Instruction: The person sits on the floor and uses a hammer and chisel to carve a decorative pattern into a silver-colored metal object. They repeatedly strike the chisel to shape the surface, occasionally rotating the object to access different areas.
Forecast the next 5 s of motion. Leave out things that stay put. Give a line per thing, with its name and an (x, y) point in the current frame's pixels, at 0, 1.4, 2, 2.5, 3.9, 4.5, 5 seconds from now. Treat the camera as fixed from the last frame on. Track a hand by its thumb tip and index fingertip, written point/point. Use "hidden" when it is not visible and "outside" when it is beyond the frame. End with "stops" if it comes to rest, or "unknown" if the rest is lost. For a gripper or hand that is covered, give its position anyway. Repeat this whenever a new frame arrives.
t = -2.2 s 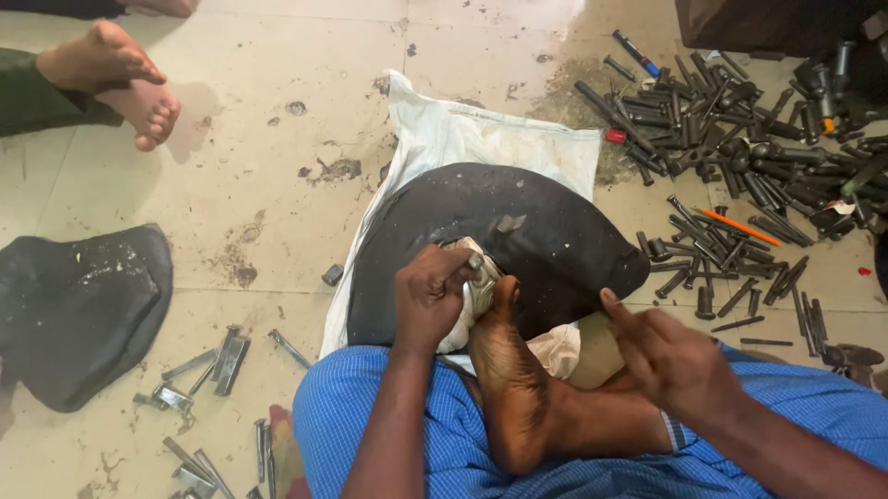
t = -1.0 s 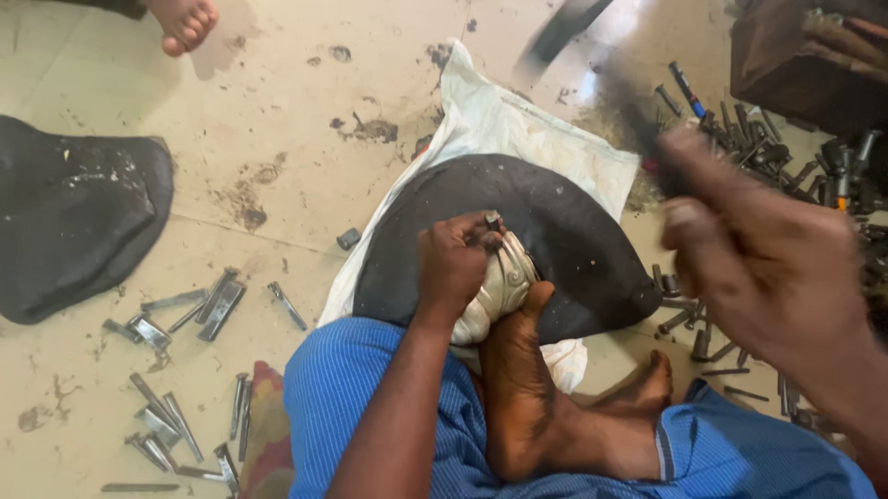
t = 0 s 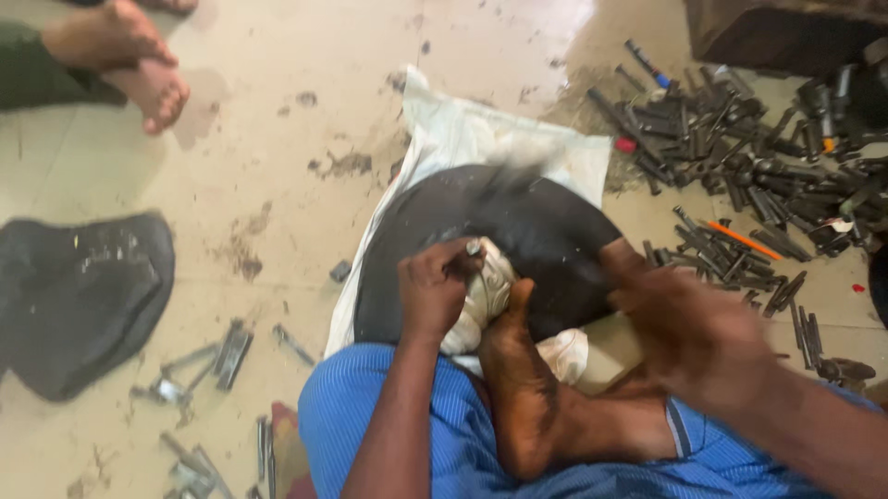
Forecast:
black-handled hammer: (583, 243) (606, 275) (682, 280) (566, 296) (715, 167) (623, 246) (586, 273)
small steel chisel: (472, 254) (446, 257) (476, 271) (474, 276) (479, 251) (486, 258) (487, 265)
left hand: (468, 255)/(477, 241) (457, 257)/(460, 241) (471, 270)/(476, 256) (468, 272)/(477, 260) (479, 256)/(479, 237) (484, 262)/(484, 248) (480, 267)/(484, 257)
right hand: (614, 315)/(600, 239) (636, 343)/(632, 284) (655, 332)/(674, 273) (619, 359)/(592, 306) (679, 267)/(693, 190) (645, 302)/(627, 244) (630, 334)/(620, 294)

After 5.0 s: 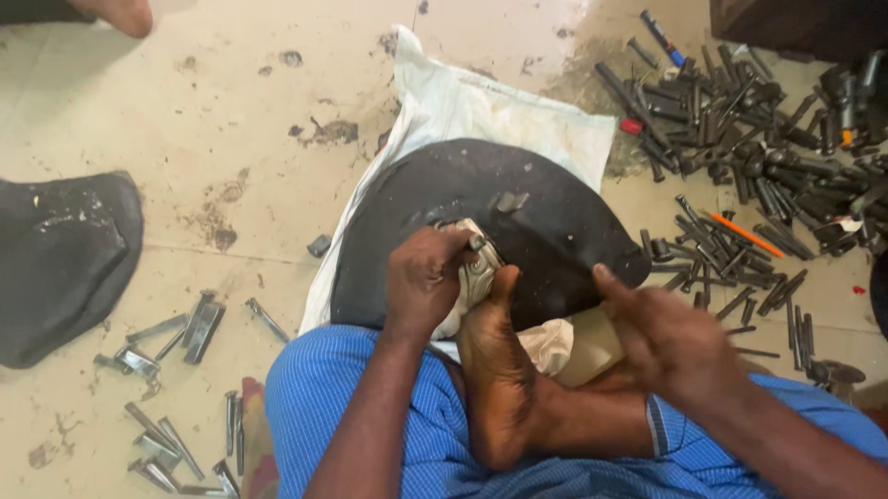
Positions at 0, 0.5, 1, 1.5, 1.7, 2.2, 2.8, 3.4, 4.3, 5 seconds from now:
black-handled hammer: (576, 261) (566, 274) (667, 241) (617, 272) (615, 216) (653, 29) (594, 102) (570, 178) (547, 225) (584, 128)
small steel chisel: (473, 247) (470, 248) (413, 223) (419, 216) (439, 203) (468, 199) (463, 211) (461, 217) (456, 228) (448, 207)
left hand: (466, 249)/(471, 238) (460, 251)/(472, 241) (424, 225)/(415, 216) (433, 221)/(427, 205) (452, 212)/(449, 201) (475, 209)/(470, 200) (466, 214)/(450, 205) (463, 220)/(460, 214) (450, 232)/(459, 215) (455, 212)/(450, 198)
right hand: (616, 326)/(610, 284) (630, 324)/(627, 288) (673, 306)/(694, 259) (564, 283)/(560, 265) (628, 270)/(632, 222) (671, 139)/(681, 51) (643, 184)/(630, 118) (632, 238)/(596, 203) (623, 294)/(589, 245) (621, 208)/(600, 150)

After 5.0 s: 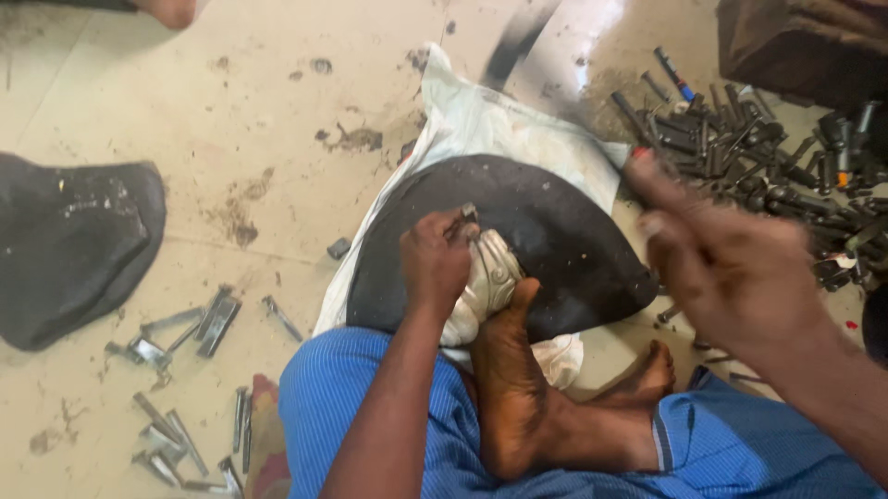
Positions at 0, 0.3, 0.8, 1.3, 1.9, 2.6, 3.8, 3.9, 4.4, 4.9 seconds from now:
black-handled hammer: (610, 152) (582, 161) (558, 226) (626, 171) (632, 210) (568, 280) (591, 303) (587, 313) (541, 205) (531, 215)
small steel chisel: (465, 219) (462, 218) (464, 224) (470, 231) (471, 238) (476, 252) (486, 265) (481, 269) (390, 301) (407, 220)
left hand: (472, 224)/(467, 210) (471, 224)/(465, 211) (471, 232)/(465, 219) (473, 234)/(471, 222) (472, 246)/(476, 229) (480, 251)/(480, 242) (472, 273)/(487, 254) (472, 271)/(488, 254) (405, 301)/(402, 287) (420, 217)/(418, 209)
right hand: (642, 230)/(624, 174) (626, 226)/(610, 186) (609, 289)/(582, 234) (672, 252)/(666, 187) (687, 296)/(690, 234) (634, 372)/(612, 303) (647, 385)/(639, 333) (645, 386)/(634, 334) (531, 249)/(526, 223) (534, 271)/(519, 247)

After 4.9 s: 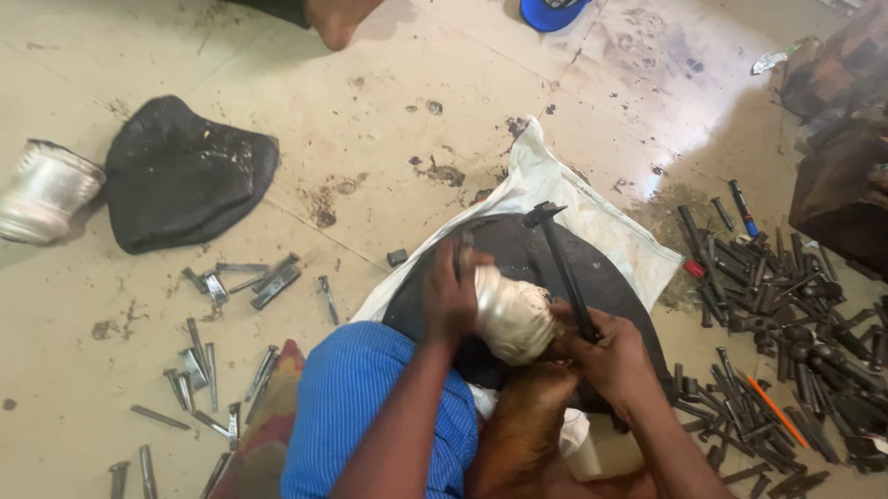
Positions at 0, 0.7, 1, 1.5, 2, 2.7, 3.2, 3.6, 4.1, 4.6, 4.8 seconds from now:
black-handled hammer: (572, 287) (633, 367) (676, 392) (692, 350) (679, 326) (654, 325) (673, 298) (659, 313) (638, 324) (710, 253) (663, 299)
small steel chisel: (461, 252) (476, 230) (528, 261) (554, 289) (560, 288) (557, 289) (556, 290) stops
left hand: (474, 254)/(473, 247) (477, 232)/(469, 216) (535, 279)/(533, 240) (558, 301)/(573, 283) (565, 295)/(573, 256) (562, 298)/(564, 245) (559, 299)/(557, 242) (557, 301)/(558, 241) (561, 302)/(556, 240) (558, 304)/(550, 241) (558, 302)/(549, 237)
right hand: (559, 338)/(552, 312) (633, 412)/(642, 390) (694, 448)/(698, 424) (724, 424)/(721, 378) (711, 385)/(709, 331) (705, 395)/(693, 352) (703, 360)/(689, 316) (705, 381)/(698, 337) (680, 394)/(678, 354) (735, 321)/(745, 270) (687, 359)/(693, 318)

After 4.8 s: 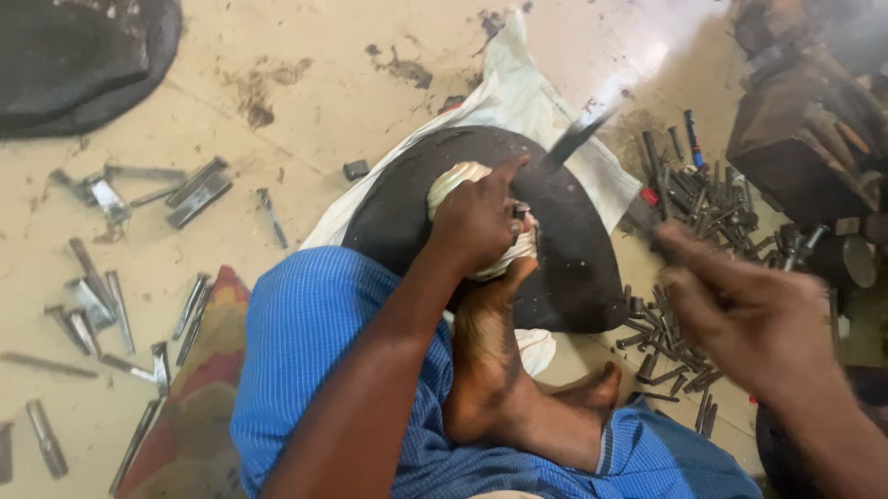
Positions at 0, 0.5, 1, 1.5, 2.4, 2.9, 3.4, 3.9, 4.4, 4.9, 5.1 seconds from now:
black-handled hammer: (645, 222) (614, 250) (703, 182) (637, 220) (618, 214) (664, 189) (591, 242) (677, 158) (599, 239) (622, 211) (657, 186)
small steel chisel: (519, 213) (518, 212) (513, 215) (507, 214) (492, 219) (477, 210) (485, 220) (492, 218) stops
left hand: (528, 226)/(523, 155) (526, 223)/(518, 150) (522, 227)/(511, 155) (518, 222)/(505, 153) (497, 229)/(492, 155) (485, 222)/(493, 185) (491, 230)/(481, 168) (488, 230)/(488, 171) (496, 226)/(491, 168) stops
right hand: (664, 279)/(670, 240) (654, 319)/(649, 276) (715, 244)/(737, 187) (671, 286)/(666, 241) (652, 285)/(642, 240) (711, 268)/(723, 219) (637, 302)/(634, 259) (705, 236)/(712, 194) (645, 301)/(634, 268) (657, 269)/(651, 226) (686, 246)/(688, 207)

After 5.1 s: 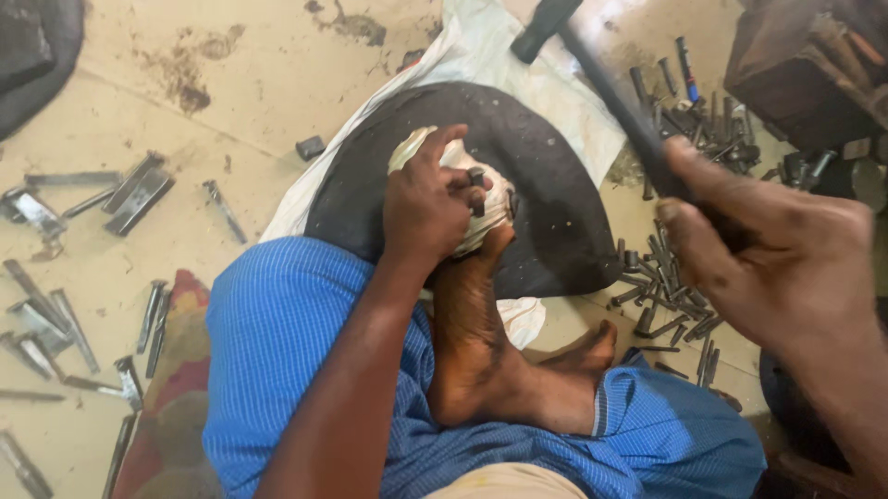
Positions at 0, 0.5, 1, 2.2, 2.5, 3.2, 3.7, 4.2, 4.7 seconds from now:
black-handled hammer: (641, 134) (634, 196) (541, 201) (616, 177) (697, 36) (616, 71) (616, 59) (583, 144) (667, 42)
small steel chisel: (475, 182) (471, 154) (400, 121) (480, 146) (482, 149) (479, 151) (486, 146) (480, 151) (477, 156)
embossed silver vessel: (452, 190) (452, 190) (454, 197) (475, 192) stops
left hand: (477, 194)/(461, 134) (465, 160)/(459, 119) (405, 104)/(406, 105) (496, 154)/(477, 133) (498, 159)/(466, 115) (496, 159)/(455, 107) (503, 154)/(461, 105) (495, 161)/(459, 109) (488, 164)/(451, 110)
right hand: (674, 199)/(677, 154) (655, 258)/(668, 203) (521, 229)/(526, 217) (661, 233)/(657, 169) (699, 113)/(684, 32) (681, 116)/(663, 56) (668, 134)/(655, 84) (645, 178)/(629, 139) (673, 144)/(649, 83)

